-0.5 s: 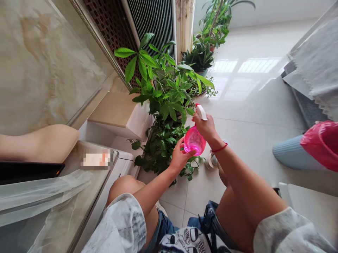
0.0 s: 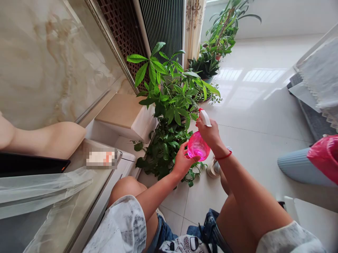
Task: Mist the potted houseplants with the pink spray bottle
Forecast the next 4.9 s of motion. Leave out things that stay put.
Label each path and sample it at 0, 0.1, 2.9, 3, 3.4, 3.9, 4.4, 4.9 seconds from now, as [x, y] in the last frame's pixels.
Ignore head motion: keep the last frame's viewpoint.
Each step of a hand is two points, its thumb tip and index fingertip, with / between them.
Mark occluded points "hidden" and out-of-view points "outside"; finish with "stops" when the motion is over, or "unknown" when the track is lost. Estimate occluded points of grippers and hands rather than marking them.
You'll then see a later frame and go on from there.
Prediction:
pink spray bottle: [199, 143] [199, 142] [95, 86] [95, 86] [108, 89] [117, 90] [118, 103] [116, 120]
left hand: [205, 156]/[190, 143] [204, 155]/[189, 142] [92, 97]/[90, 95] [92, 97]/[91, 95] [102, 100]/[99, 93] [109, 103]/[107, 94] [116, 117]/[111, 108] [118, 131]/[115, 121]

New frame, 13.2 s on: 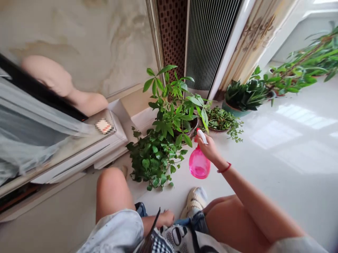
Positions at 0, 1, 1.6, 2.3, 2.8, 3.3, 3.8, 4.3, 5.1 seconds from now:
pink spray bottle: [200, 160] [185, 154] [194, 153] [193, 151] [191, 151] [191, 151] [190, 149] [188, 148] [188, 152]
right hand: [196, 138]/[198, 141] [183, 132]/[185, 135] [191, 133]/[193, 136] [194, 130]/[195, 133] [187, 132]/[188, 131] [190, 131]/[188, 130] [188, 129]/[185, 128] [187, 129]/[184, 125] [184, 132]/[188, 137]

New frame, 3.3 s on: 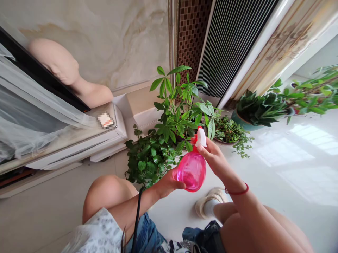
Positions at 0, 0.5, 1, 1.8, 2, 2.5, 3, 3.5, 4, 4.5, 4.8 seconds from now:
pink spray bottle: [193, 167] [192, 165] [191, 164] [190, 168] [190, 170] [187, 176] [185, 179] [183, 180] [185, 183] [184, 178] [182, 179]
left hand: [187, 188]/[193, 168] [187, 185]/[193, 168] [185, 183]/[191, 166] [184, 184]/[192, 170] [185, 187]/[193, 172] [185, 193]/[192, 177] [184, 193]/[189, 182] [183, 195]/[188, 182] [183, 197]/[190, 188] [183, 195]/[188, 179] [182, 196]/[187, 180]
right hand: [196, 145]/[193, 141] [194, 142]/[191, 139] [192, 142]/[189, 136] [189, 144]/[192, 149] [189, 148]/[191, 151] [184, 156]/[188, 157] [181, 159]/[187, 161] [180, 162]/[186, 162] [181, 164]/[188, 166] [181, 160]/[186, 161] [178, 161]/[182, 159]

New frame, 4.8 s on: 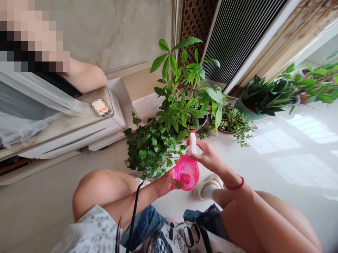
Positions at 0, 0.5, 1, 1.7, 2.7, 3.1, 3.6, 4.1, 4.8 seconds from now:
pink spray bottle: [187, 169] [182, 167] [177, 166] [181, 160] [195, 151] [208, 149] [217, 149] [215, 159] [221, 169]
left hand: [188, 186]/[191, 169] [180, 184]/[186, 166] [174, 180]/[184, 162] [180, 173]/[185, 155] [190, 164]/[194, 150] [198, 172]/[200, 158] [198, 170]/[207, 160] [202, 178]/[208, 170] [208, 192]/[209, 176]
right hand: [184, 152]/[187, 149] [177, 149]/[181, 143] [173, 144]/[178, 145] [182, 139]/[184, 139] [201, 124]/[200, 129] [220, 117]/[212, 127] [236, 118]/[221, 124] [228, 128]/[219, 140] [236, 140]/[222, 143]

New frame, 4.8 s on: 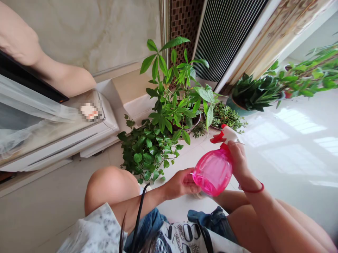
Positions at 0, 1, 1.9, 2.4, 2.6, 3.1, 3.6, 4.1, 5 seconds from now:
pink spray bottle: [215, 168] [220, 165] [189, 175] [180, 181] [178, 184] [179, 182] [178, 172] [177, 165] [171, 168]
left hand: [204, 193]/[204, 176] [209, 182]/[207, 171] [194, 196]/[195, 174] [181, 204]/[186, 183] [178, 208]/[185, 188] [178, 201]/[182, 189] [179, 194]/[180, 172] [178, 188]/[180, 166] [177, 186]/[178, 174]
right hand: [227, 139]/[215, 142] [236, 137]/[221, 143] [189, 151]/[189, 155] [181, 157]/[182, 163] [178, 160]/[179, 164] [181, 157]/[182, 163] [181, 150]/[181, 153] [178, 143]/[179, 146] [159, 147]/[165, 150]

